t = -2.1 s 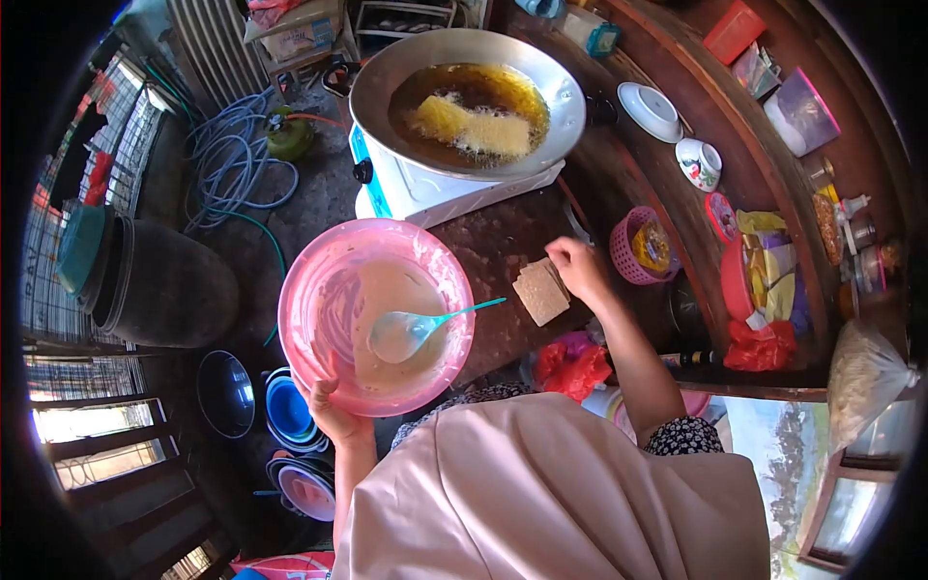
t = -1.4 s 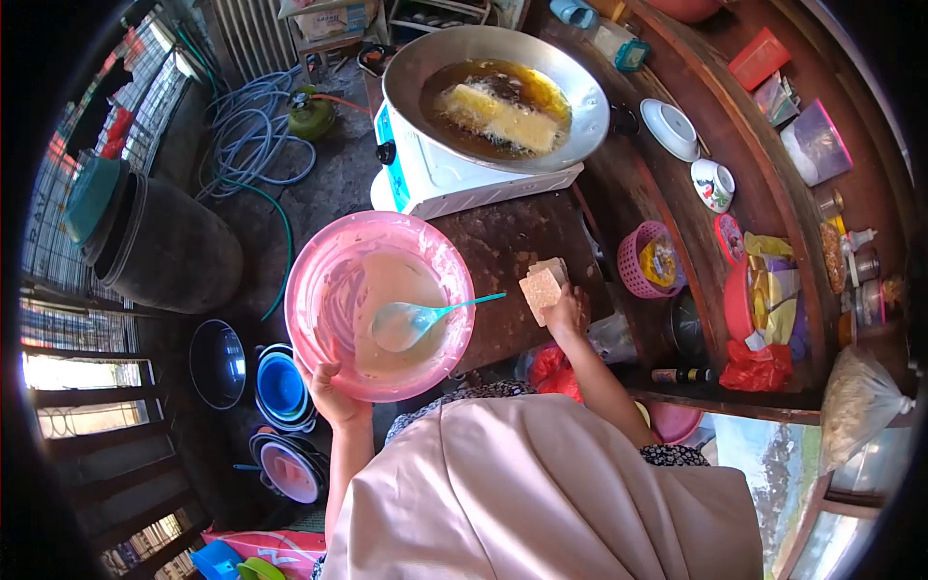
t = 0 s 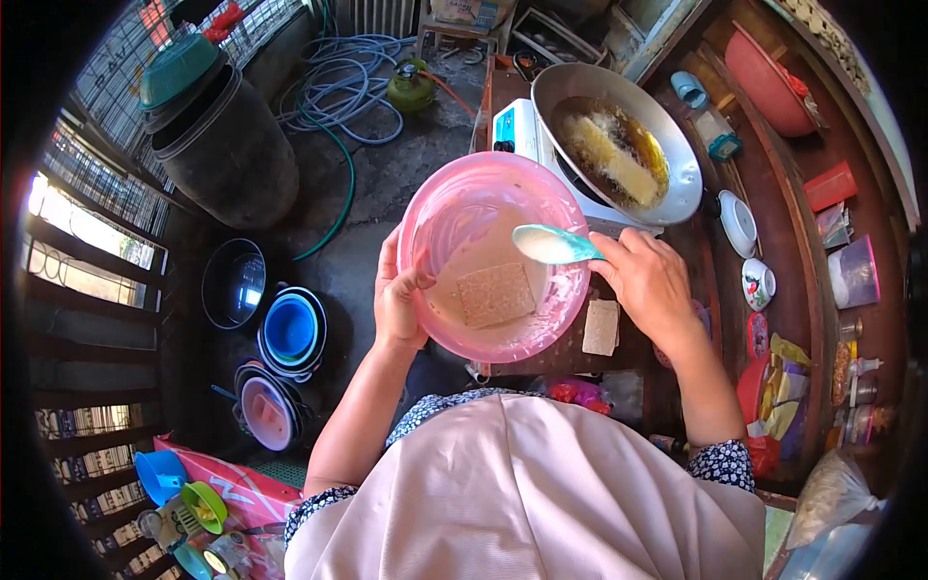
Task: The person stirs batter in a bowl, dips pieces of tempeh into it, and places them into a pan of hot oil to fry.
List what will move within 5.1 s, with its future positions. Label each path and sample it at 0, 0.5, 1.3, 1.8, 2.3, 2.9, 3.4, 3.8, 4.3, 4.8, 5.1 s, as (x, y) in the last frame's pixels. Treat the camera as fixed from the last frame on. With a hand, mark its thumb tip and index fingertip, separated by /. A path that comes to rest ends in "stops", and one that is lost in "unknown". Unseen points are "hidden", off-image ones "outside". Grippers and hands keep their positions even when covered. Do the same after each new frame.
pink plastic batter bowl: (493, 258) (500, 270) (496, 254) (507, 251) (506, 255) (508, 256) (491, 254) (485, 190) (463, 159) (462, 170) (476, 203)
teal plastic spoon: (568, 248) (566, 258) (546, 254) (537, 280) (557, 271) (535, 288) (526, 296) (564, 232) (651, 150) (659, 135) (668, 146)
rectangular tempeh slice: (494, 294) (500, 304) (485, 267) (506, 279) (499, 288) (490, 297) (481, 300) (513, 223) (626, 130) (622, 144) hidden
left hand: (428, 281)/(413, 220) (437, 285)/(429, 224) (432, 275)/(421, 217) (440, 274)/(426, 217) (445, 285)/(432, 222) (447, 281)/(436, 218) (440, 280)/(421, 225) (422, 223)/(392, 168) (398, 188)/(372, 153) (398, 207)/(366, 168) (411, 243)/(385, 207)
right hand: (602, 266)/(599, 243) (589, 255)/(591, 242) (580, 265)/(573, 246) (561, 289)/(557, 271) (580, 270)/(581, 260) (555, 288)/(557, 279) (542, 297)/(543, 294) (587, 240)/(578, 244) (661, 157)/(660, 167) (668, 143)/(676, 146) (687, 166)/(682, 167)

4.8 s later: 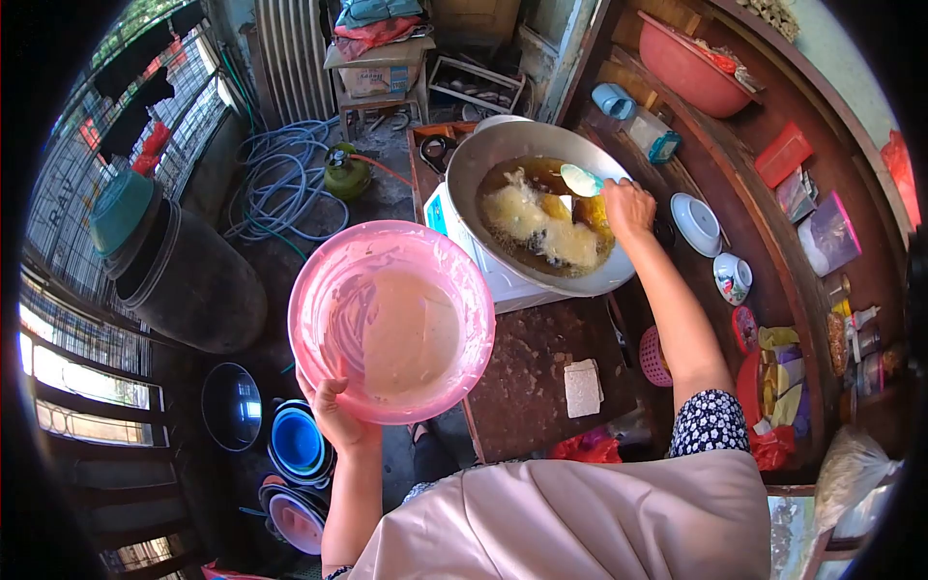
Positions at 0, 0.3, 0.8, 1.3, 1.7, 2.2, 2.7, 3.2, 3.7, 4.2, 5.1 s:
pink plastic batter bowl: (392, 322) (418, 341) (469, 394) (445, 403) (450, 398) (453, 393) (452, 382) (454, 386) (442, 393) (444, 414) (420, 396)
teal plastic spoon: (590, 184) (600, 201) (507, 416) (484, 422) (479, 428) (498, 417) (503, 354) (510, 325) (492, 412) (502, 396) (472, 381)
rectangular tempeh slice: (581, 389) (581, 389) (581, 389) (576, 389) (543, 390) (478, 420) (484, 388) (478, 379) (457, 411) (460, 429) (430, 404)
left hand: (343, 385)/(305, 343) (368, 403)/(337, 365) (420, 443)/(390, 396) (400, 455)/(364, 414) (397, 438)/(372, 384) (398, 432)/(371, 373) (391, 421)/(369, 360) (396, 419)/(373, 361) (388, 420)/(367, 366) (395, 427)/(377, 380) (368, 428)/(343, 377)
right hand: (602, 191)/(611, 189) (625, 218)/(621, 217) (593, 357)/(593, 354) (583, 395)/(594, 384) (561, 389)/(562, 371) (526, 415)/(530, 403) (556, 358)/(541, 337) (545, 332)/(533, 314) (521, 411)/(513, 396) (519, 387)/(516, 377) (513, 377)/(493, 371)

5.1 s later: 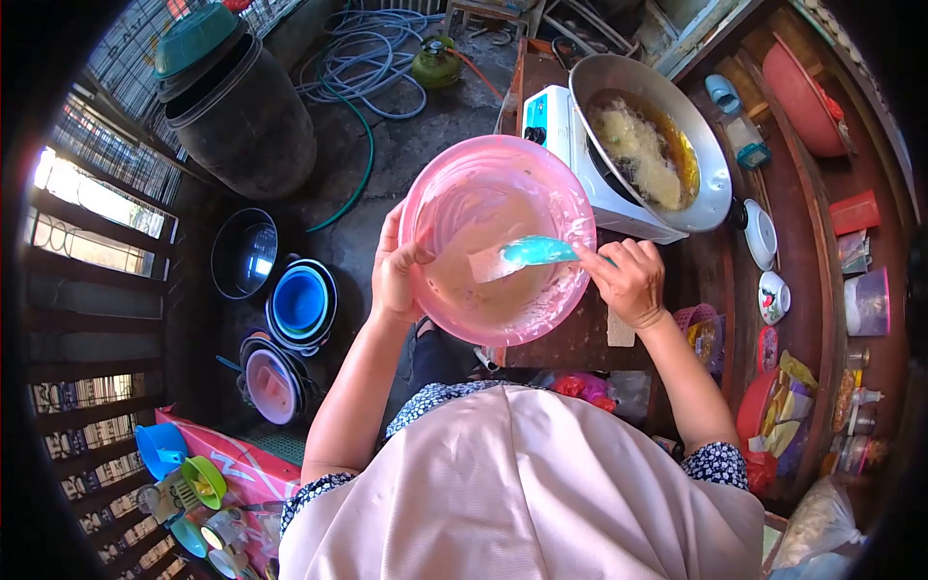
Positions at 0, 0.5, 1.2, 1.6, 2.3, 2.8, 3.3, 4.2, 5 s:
pink plastic batter bowl: (497, 241) (497, 234) (504, 238) (506, 241) (516, 243) (514, 259) (497, 244) (500, 215) (499, 277)
teal plastic spoon: (550, 251) (553, 298) (536, 256) (566, 249) (547, 250) (533, 295) (567, 239) (559, 266) (538, 304)
rectangular tempeh slice: (496, 261) (509, 279) (505, 271) (506, 273) (510, 280) (489, 301) (515, 235) (511, 241) (493, 318)
left hand: (428, 256)/(419, 196) (426, 260)/(416, 193) (431, 268)/(419, 203) (440, 275)/(432, 205) (449, 267)/(446, 199) (454, 275)/(447, 211) (431, 267)/(420, 206) (432, 254)/(413, 189) (442, 298)/(433, 240)
right hand: (590, 263)/(577, 246) (589, 303)/(584, 288) (578, 264)/(575, 244) (596, 252)/(598, 244) (579, 262)/(575, 246) (555, 296)/(554, 286) (588, 258)/(583, 245) (596, 268)/(586, 252) (561, 303)/(561, 295)

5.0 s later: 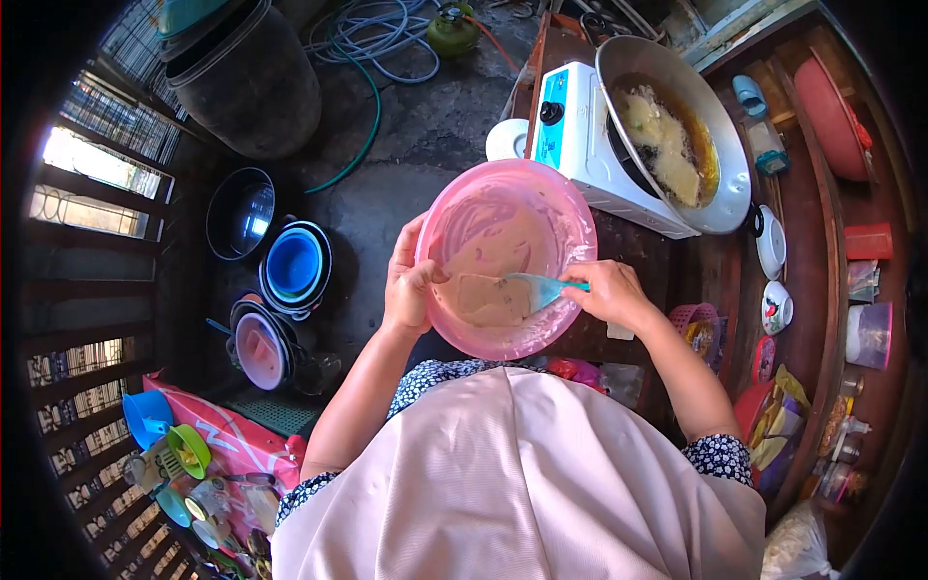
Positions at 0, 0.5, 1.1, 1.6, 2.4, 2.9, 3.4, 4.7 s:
pink plastic batter bowl: (506, 260) (511, 259) (585, 136) (538, 79) (525, 125) (553, 244) (484, 262) (458, 232)
teal plastic spoon: (542, 290) (524, 302) (638, 219) (733, 175) (745, 175) (576, 278) (529, 288) (511, 266)
rectangular tempeh slice: (493, 299) (481, 300) (566, 188) (706, 143) (680, 130) hidden hidden hidden
rectangular tempeh slice: (621, 328) (621, 328) (621, 328) (621, 328) (621, 328) (621, 328) (620, 308) (642, 295)
left hand: (443, 278)/(437, 214) (457, 278)/(445, 215) (506, 159)/(476, 83) (459, 95)/(416, 52) (436, 147)/(422, 110) (482, 263)/(466, 200) (417, 300)/(389, 242) (372, 263)/(352, 199)
right hand: (567, 292)/(568, 282) (542, 308)/(542, 300) (655, 235)/(647, 240) (742, 194)/(738, 196) (761, 198)/(761, 204) (611, 295)/(611, 295) (606, 324)/(633, 318) (640, 313)/(648, 308)

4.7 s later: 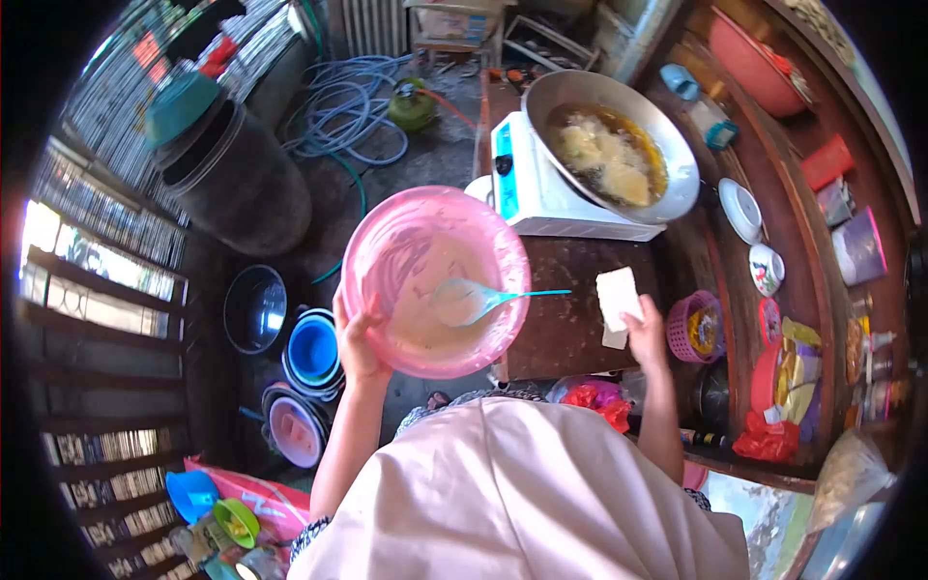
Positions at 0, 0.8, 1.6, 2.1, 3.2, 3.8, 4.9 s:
pink plastic batter bowl: (436, 281) (393, 295) (335, 312) (314, 324) (336, 337) (339, 335) (338, 345)
teal plastic spoon: (484, 299) (460, 306) (314, 343) (373, 337) (379, 333) (390, 264) (419, 295)
rectangular tempeh slice: (618, 297) (403, 339) (346, 361) (343, 339) (357, 349) (364, 348) (373, 349)
left hand: (374, 317)/(351, 273) (331, 324)/(317, 264) (278, 341)/(262, 274) (264, 352)/(246, 297) (289, 368)/(273, 321) (298, 387)/(274, 326) (307, 383)/(275, 322)
right hand: (621, 313)/(628, 307) (496, 305)/(490, 300) (360, 344)/(329, 331) (413, 332)/(390, 324) (421, 324)/(389, 323) (436, 285)/(408, 267) (459, 311)/(442, 290)

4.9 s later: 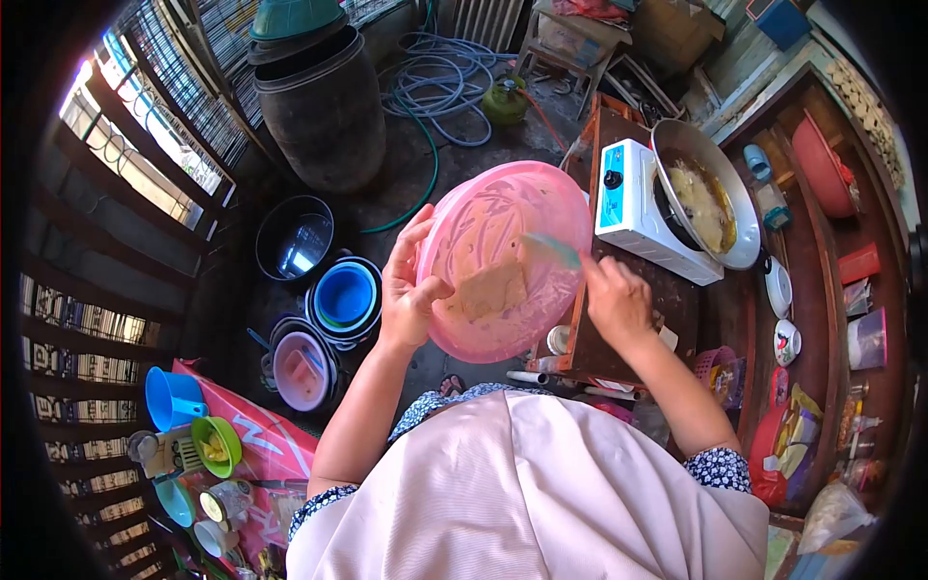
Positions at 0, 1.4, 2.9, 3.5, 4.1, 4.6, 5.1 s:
pink plastic batter bowl: (505, 262) (507, 275) (491, 257) (496, 269) (497, 284) (534, 242) (601, 193)
teal plastic spoon: (561, 252) (504, 280) (518, 279) (553, 245) (513, 323) (551, 298) (731, 234)
rectangular tempeh slice: (492, 290) (497, 306) (492, 299) (485, 297) (475, 323) (510, 278) (712, 206)
left hand: (446, 293)/(435, 218) (446, 288)/(454, 228) (426, 270)/(424, 216) (440, 283)/(444, 223) (448, 296)/(452, 246) (477, 269)/(462, 214) (552, 220)/(522, 174)
right hand: (593, 278)/(585, 255) (559, 282)/(528, 270) (568, 291)/(541, 275) (586, 259)/(576, 249) (529, 329)/(524, 315) (569, 313)/(559, 307) (740, 247)/(733, 243)

